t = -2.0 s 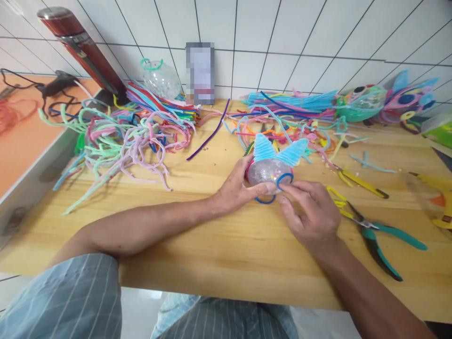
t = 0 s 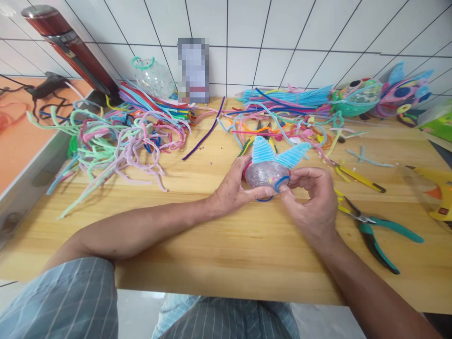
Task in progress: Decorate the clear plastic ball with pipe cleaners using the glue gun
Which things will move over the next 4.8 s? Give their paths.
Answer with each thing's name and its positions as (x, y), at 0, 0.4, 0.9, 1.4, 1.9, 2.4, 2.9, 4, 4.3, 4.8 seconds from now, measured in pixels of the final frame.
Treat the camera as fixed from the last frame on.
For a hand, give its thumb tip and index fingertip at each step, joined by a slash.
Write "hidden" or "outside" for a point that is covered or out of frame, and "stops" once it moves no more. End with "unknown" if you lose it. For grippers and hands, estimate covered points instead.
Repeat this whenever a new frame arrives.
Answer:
right hand: (280, 185)/(291, 174) (281, 184)/(290, 174) (282, 183)/(291, 173) (281, 183)/(291, 173) (281, 184)/(290, 173) (278, 186)/(287, 175) (279, 187)/(287, 176) (324, 172)/(324, 183) (295, 183)/(302, 171) (276, 189)/(287, 170)

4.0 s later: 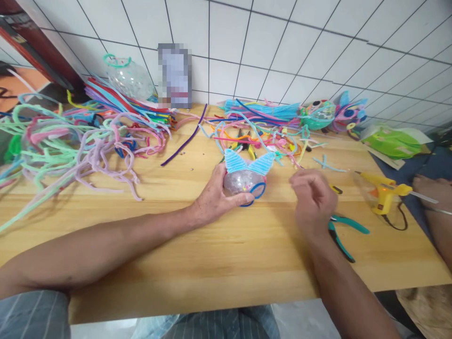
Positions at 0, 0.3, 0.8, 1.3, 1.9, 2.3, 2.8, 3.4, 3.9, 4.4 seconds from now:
left hand: (254, 198)/(239, 168) (255, 198)/(241, 169) (251, 194)/(239, 165) (252, 195)/(239, 167) (251, 192)/(239, 165) (247, 187)/(238, 160) (249, 186)/(239, 164) (250, 189)/(238, 167) stops
right hand: (295, 178)/(295, 187) (271, 188)/(277, 176) (255, 193)/(264, 176) (256, 193)/(264, 177) (255, 194)/(262, 178) (252, 195)/(259, 178) (251, 194)/(259, 177) (252, 192)/(261, 176) stops

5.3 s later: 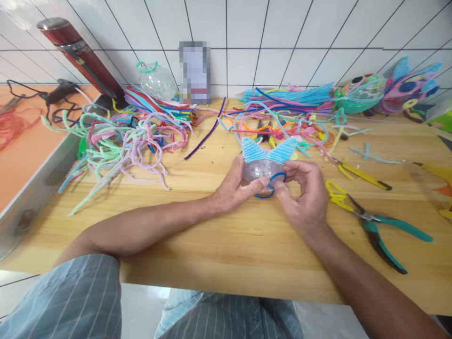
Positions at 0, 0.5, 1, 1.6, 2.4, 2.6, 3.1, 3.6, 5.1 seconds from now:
blue pipe cleaner ring: (278, 179) (280, 179) (279, 179) (278, 178) (274, 179) (272, 175) (272, 183) (270, 184) (274, 171)
left hand: (269, 180)/(259, 159) (270, 182)/(259, 158) (270, 182)/(259, 159) (270, 182)/(259, 157) (271, 183)/(258, 155) (269, 175)/(255, 152) (266, 186)/(256, 158) (269, 188)/(253, 160) (268, 191)/(251, 160)
right hand: (275, 182)/(284, 165) (274, 184)/(285, 166) (275, 184)/(284, 165) (274, 183)/(283, 165) (285, 181)/(290, 166) (301, 170)/(299, 165) (281, 186)/(282, 175) (277, 185)/(280, 176) (287, 177)/(280, 161)

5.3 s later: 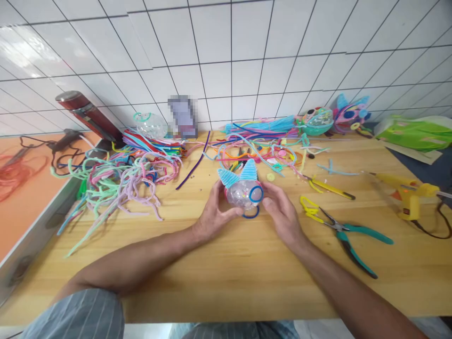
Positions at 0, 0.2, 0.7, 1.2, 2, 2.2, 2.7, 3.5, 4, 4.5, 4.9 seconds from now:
clear plastic ball with light blue ears: (244, 193) (240, 188) (244, 170) (242, 167) (241, 168) (244, 166) stops
blue pipe cleaner ring: (256, 194) (252, 188) hidden hidden (255, 166) (256, 166) stops
left hand: (241, 210)/(230, 180) (217, 189)/(219, 177) (219, 174)/(220, 174) (233, 179)/(230, 168) (239, 182)/(233, 162) (239, 179)/(234, 159) (247, 183)/(240, 155) (250, 180)/(242, 152) (232, 164)/(225, 151) unknown
right hand: (264, 198)/(261, 184) (276, 192)/(273, 183) (275, 189)/(273, 187) (261, 164)/(259, 163) (247, 179)/(253, 160) (245, 181)/(255, 160) (249, 181)/(258, 160) (249, 180)/(260, 159) (338, 159)/(344, 150) (388, 213)/(386, 211) (287, 231)/(279, 228)

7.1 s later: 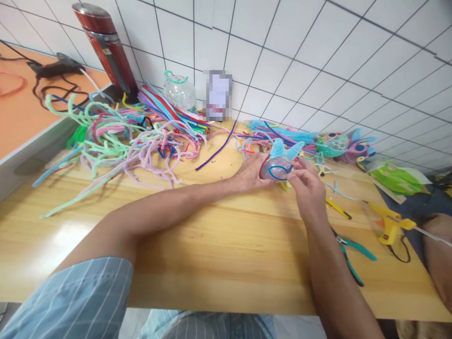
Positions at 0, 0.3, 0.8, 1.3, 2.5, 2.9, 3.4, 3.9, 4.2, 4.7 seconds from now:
blue pipe cleaner ring: (280, 172) (276, 176) (275, 176) (272, 177) (272, 179) stops
left hand: (279, 183)/(276, 154) (282, 188)/(277, 155) (269, 177)/(276, 156) (267, 176)/(269, 156) (264, 180)/(269, 157) stops
right hand: (288, 174)/(286, 177) (286, 177)/(285, 179) (286, 175)/(288, 175) (278, 181)/(292, 167) (279, 182)/(289, 167) (280, 182)/(291, 169) (281, 182)/(291, 169) (280, 183)/(291, 169) (279, 183)/(291, 170) (278, 184)/(304, 169)

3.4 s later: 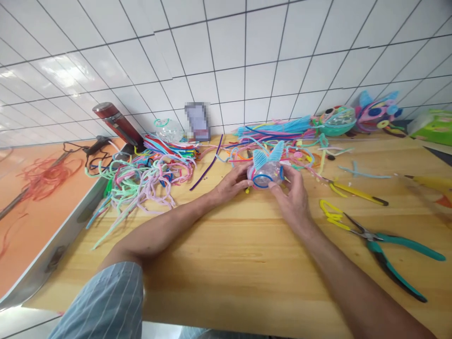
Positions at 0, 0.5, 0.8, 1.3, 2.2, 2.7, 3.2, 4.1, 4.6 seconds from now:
right hand: (269, 182)/(279, 165) (269, 183)/(280, 165) (268, 184)/(280, 166) (266, 185)/(289, 162) (267, 186)/(283, 164) stops

